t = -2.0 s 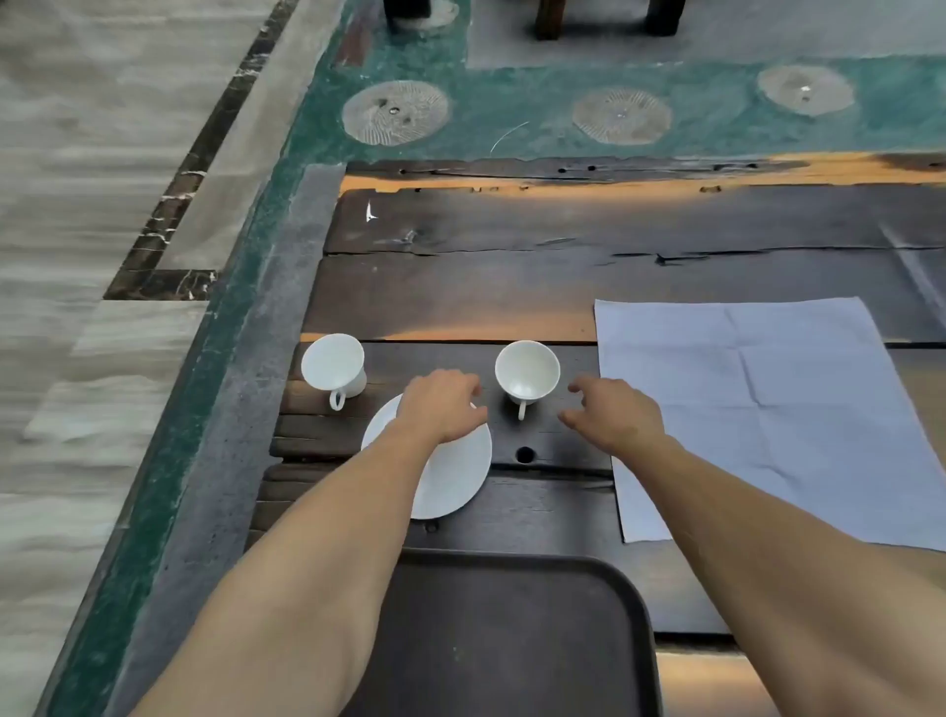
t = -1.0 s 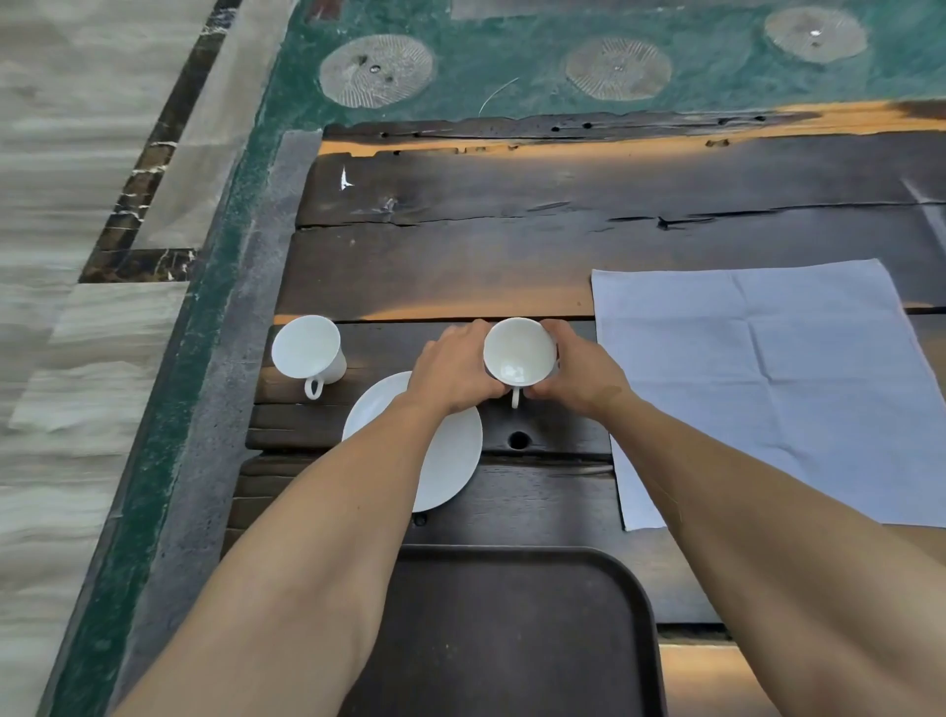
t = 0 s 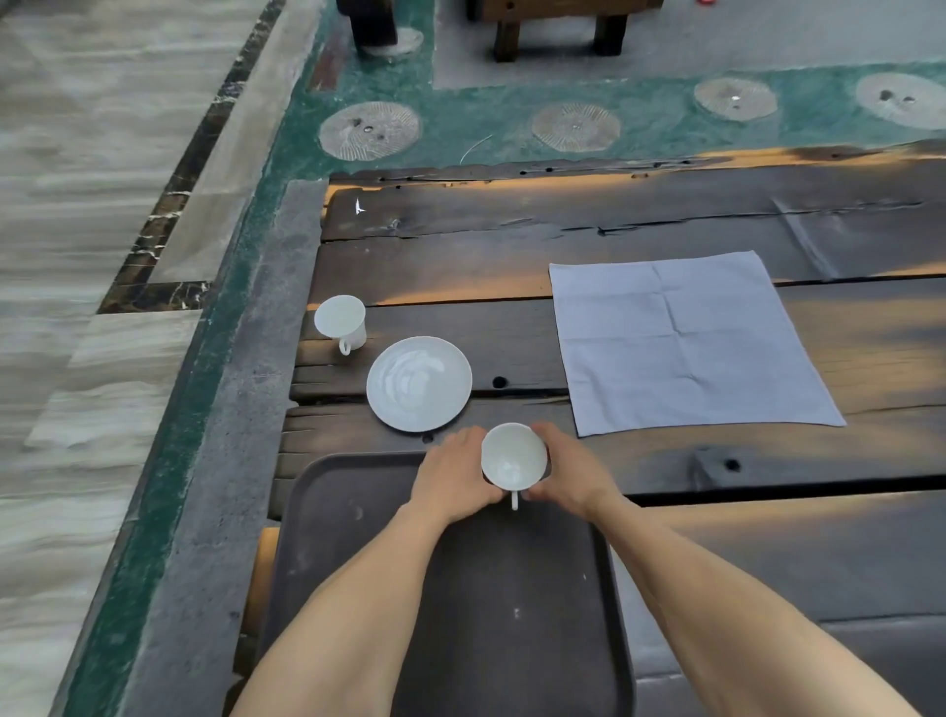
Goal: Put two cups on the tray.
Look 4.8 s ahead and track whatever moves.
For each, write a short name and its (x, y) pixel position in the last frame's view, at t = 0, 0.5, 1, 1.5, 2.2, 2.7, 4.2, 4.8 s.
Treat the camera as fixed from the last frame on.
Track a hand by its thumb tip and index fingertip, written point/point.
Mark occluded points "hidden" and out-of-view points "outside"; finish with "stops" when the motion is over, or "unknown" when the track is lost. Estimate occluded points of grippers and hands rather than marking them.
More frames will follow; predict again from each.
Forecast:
white cup: (513, 458) (514, 488) (504, 490) stops
left hand: (508, 491)/(488, 457) (507, 517)/(485, 480) (497, 517)/(476, 481) (488, 521)/(467, 489) (469, 632)/(445, 603) (447, 706)/(420, 676) (292, 434)/(299, 416) (315, 356)/(309, 323)
right hand: (523, 495)/(527, 439) (517, 525)/(525, 462) (514, 522)/(517, 461) (520, 521)/(532, 479) (522, 619)/(527, 594) (494, 677)/(498, 650) (349, 419)/(356, 411) (357, 351)/(365, 317)

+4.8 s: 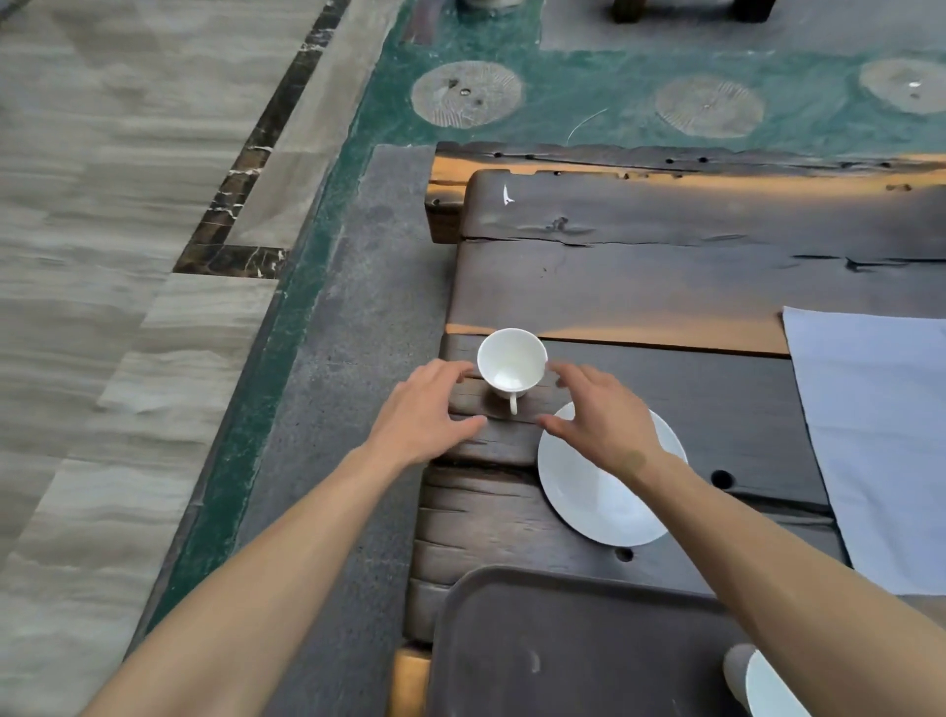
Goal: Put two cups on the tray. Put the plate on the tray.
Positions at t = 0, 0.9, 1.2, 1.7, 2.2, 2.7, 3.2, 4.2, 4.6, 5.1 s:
white cup: (511, 362) (515, 376) (518, 419) (543, 556) (558, 684) (555, 693) stops
left hand: (483, 418)/(472, 364) (502, 412)/(498, 349) (511, 458)/(497, 384) (542, 613)/(522, 504) (534, 713)/(549, 617) outside/(541, 620) outside/(534, 629) (564, 524)/(560, 468) (549, 486)/(549, 422) (559, 516)/(549, 412)
right hand: (540, 416)/(549, 366) (517, 416)/(530, 351) (518, 462)/(538, 388) (537, 631)/(567, 523) outside/(588, 674) outside/(586, 684) outside/(596, 674) (680, 541)/(687, 495) (668, 504)/(679, 443) (651, 543)/(681, 438)

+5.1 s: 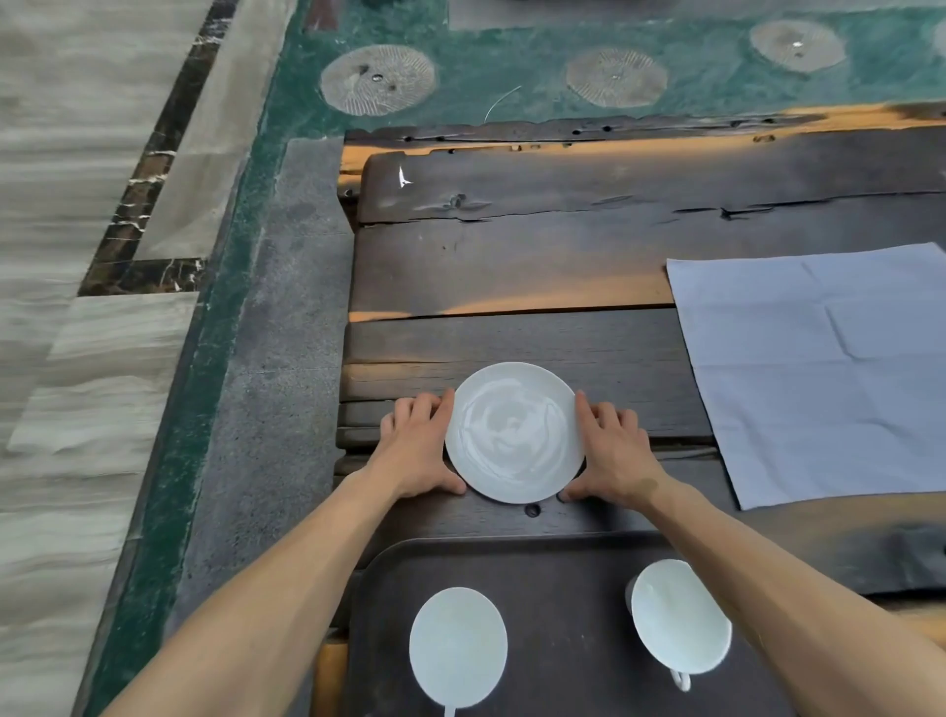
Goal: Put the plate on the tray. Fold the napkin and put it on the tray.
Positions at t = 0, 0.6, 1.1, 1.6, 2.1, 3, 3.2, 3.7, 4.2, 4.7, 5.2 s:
white plate: (514, 432) (515, 430) (513, 459) (487, 664) outside outside outside outside outside outside outside
left hand: (470, 484)/(453, 387) (477, 484)/(452, 379) (470, 525)/(430, 390) outside/(364, 534) outside outside outside outside outside outside outside
right hand: (558, 496)/(578, 394) (552, 497)/(581, 390) (559, 536)/(591, 396) outside/(600, 546) outside outside outside outside outside outside outside

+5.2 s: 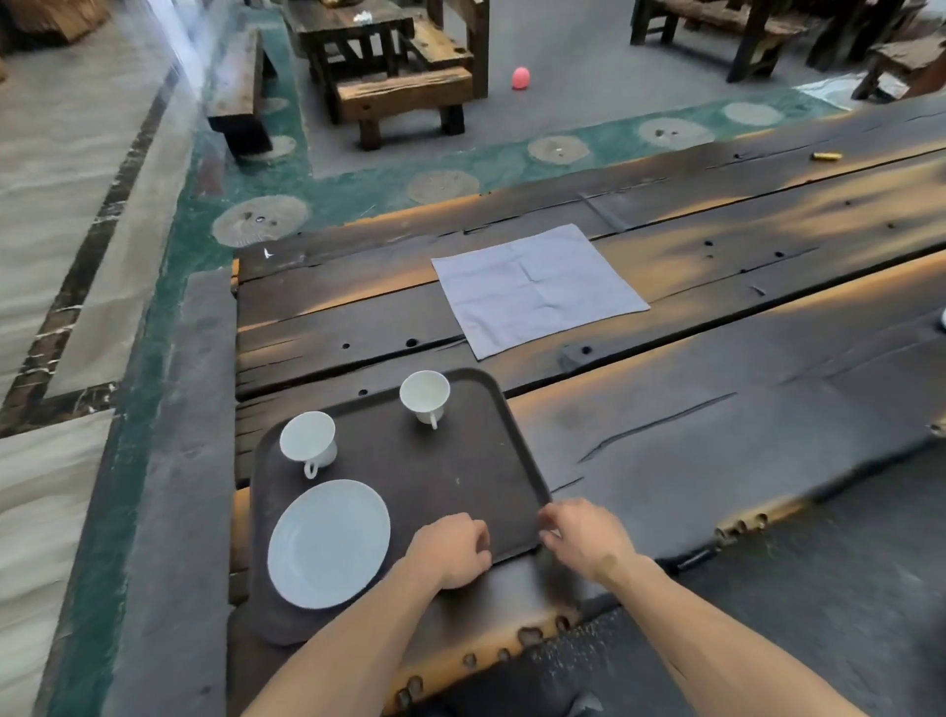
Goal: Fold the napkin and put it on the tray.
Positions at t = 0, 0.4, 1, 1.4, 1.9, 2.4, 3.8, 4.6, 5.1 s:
pale lavender cloth napkin: (535, 287) (535, 287) (535, 287) (535, 287) (535, 287) (535, 287) (535, 287) (572, 285) (602, 295)
left hand: (491, 549)/(489, 541) (587, 516)/(578, 507) (613, 446)/(605, 443) (591, 421)/(585, 420) (596, 407)/(587, 411) (587, 375)/(582, 382) (482, 351)/(489, 351) (511, 339)/(522, 329) (530, 339)/(535, 327)
right hand: (550, 526)/(547, 513) (651, 511)/(640, 496) (659, 453)/(646, 443) (628, 422)/(617, 420) (628, 402)/(618, 404) (659, 345)/(651, 352) (643, 305)/(635, 305) (699, 292)/(694, 286) (728, 283)/(727, 282)

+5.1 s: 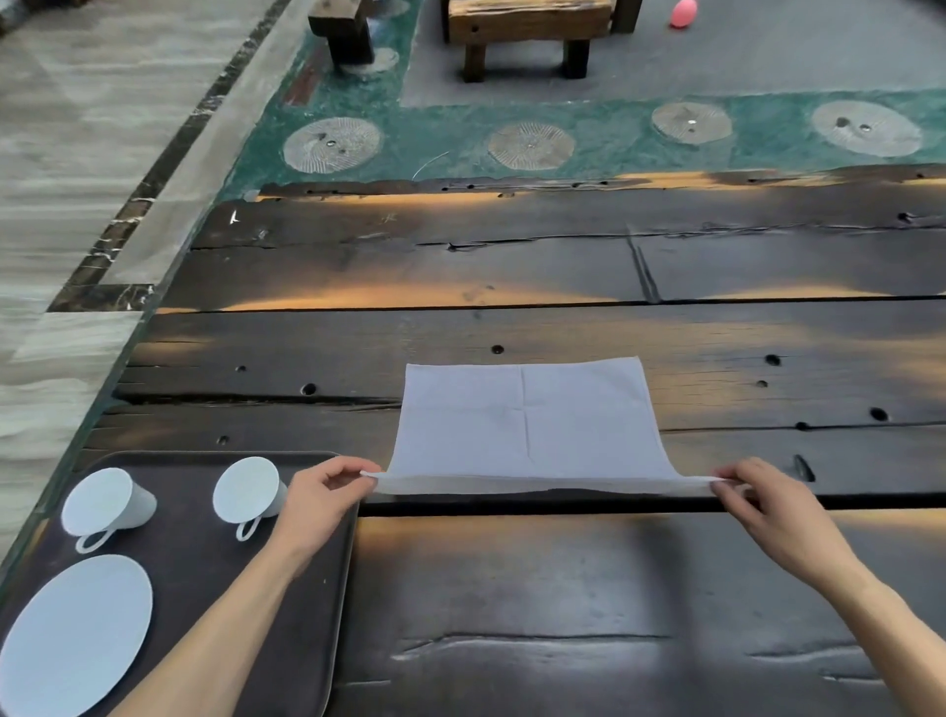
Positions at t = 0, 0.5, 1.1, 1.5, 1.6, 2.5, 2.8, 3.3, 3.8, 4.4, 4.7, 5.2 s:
pale lavender cloth napkin: (528, 429) (528, 418) (523, 421) (525, 420) (525, 421) (524, 414) (524, 414) (524, 414) (525, 411) (597, 394) (615, 400) (584, 409)
left hand: (373, 481)/(378, 472) (381, 389)/(383, 390) (399, 362)/(402, 369) (405, 362)/(405, 371) (406, 361)/(404, 371) (511, 442)/(503, 409) (461, 438)/(447, 412) (434, 431)/(399, 404) (411, 389)/(412, 393) (561, 344)/(551, 356) (629, 369)/(620, 382) (645, 404)/(632, 418)
right hand: (715, 492)/(713, 490) (679, 395)/(673, 403) (639, 359)/(637, 367) (635, 358)/(634, 367) (635, 358)/(636, 367) (526, 430)/(539, 404) (570, 436)/(591, 408) (610, 436)/(632, 409) (594, 445)/(605, 412) (647, 469)/(651, 441) (654, 469)/(660, 440) (654, 473)/(661, 438)

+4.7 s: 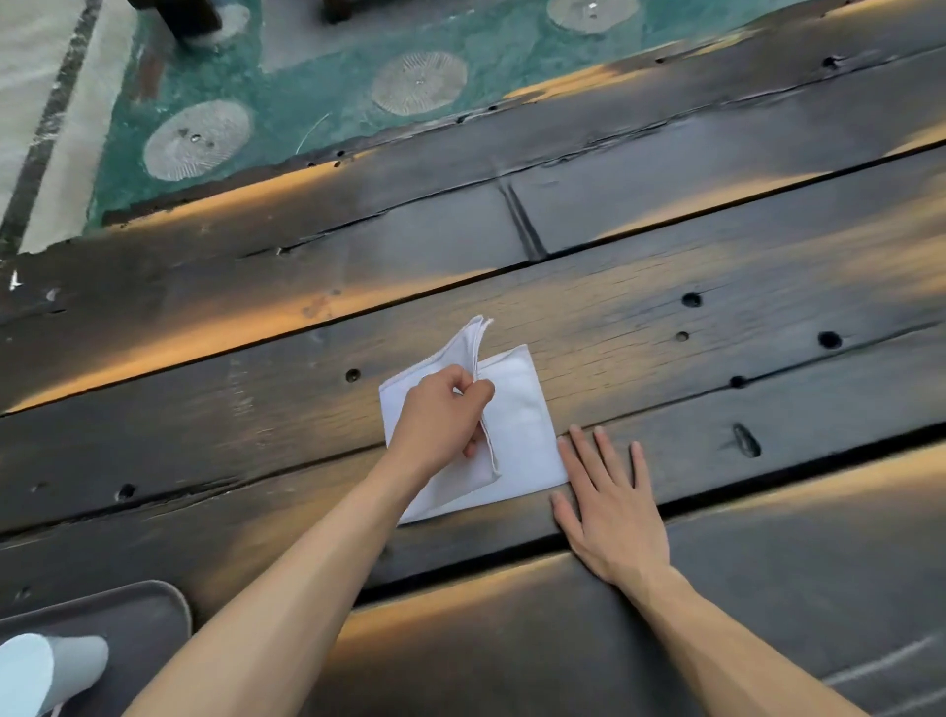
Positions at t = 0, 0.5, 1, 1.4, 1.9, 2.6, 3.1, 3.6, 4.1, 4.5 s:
pale lavender cloth napkin: (480, 429) (466, 432) (465, 433) (465, 433) (465, 433) (465, 433) (477, 437) (473, 438) (468, 465) (472, 471)
left hand: (485, 386)/(476, 408) (537, 408)/(527, 427) (501, 440)/(504, 422) (446, 446)/(435, 408) (449, 438)/(432, 392) (433, 440)/(409, 397) (402, 396)/(402, 371) (398, 394)/(397, 388) (390, 461)/(402, 438) (408, 510)/(413, 492)
right hand: (561, 491)/(568, 445) (564, 494)/(569, 442) (566, 490)/(569, 441) (483, 442)/(481, 402) (467, 436)/(472, 388) (507, 419)/(515, 367) (513, 364)/(499, 349) (515, 360)/(503, 353) (536, 425)/(531, 412) (551, 483)/(541, 471)

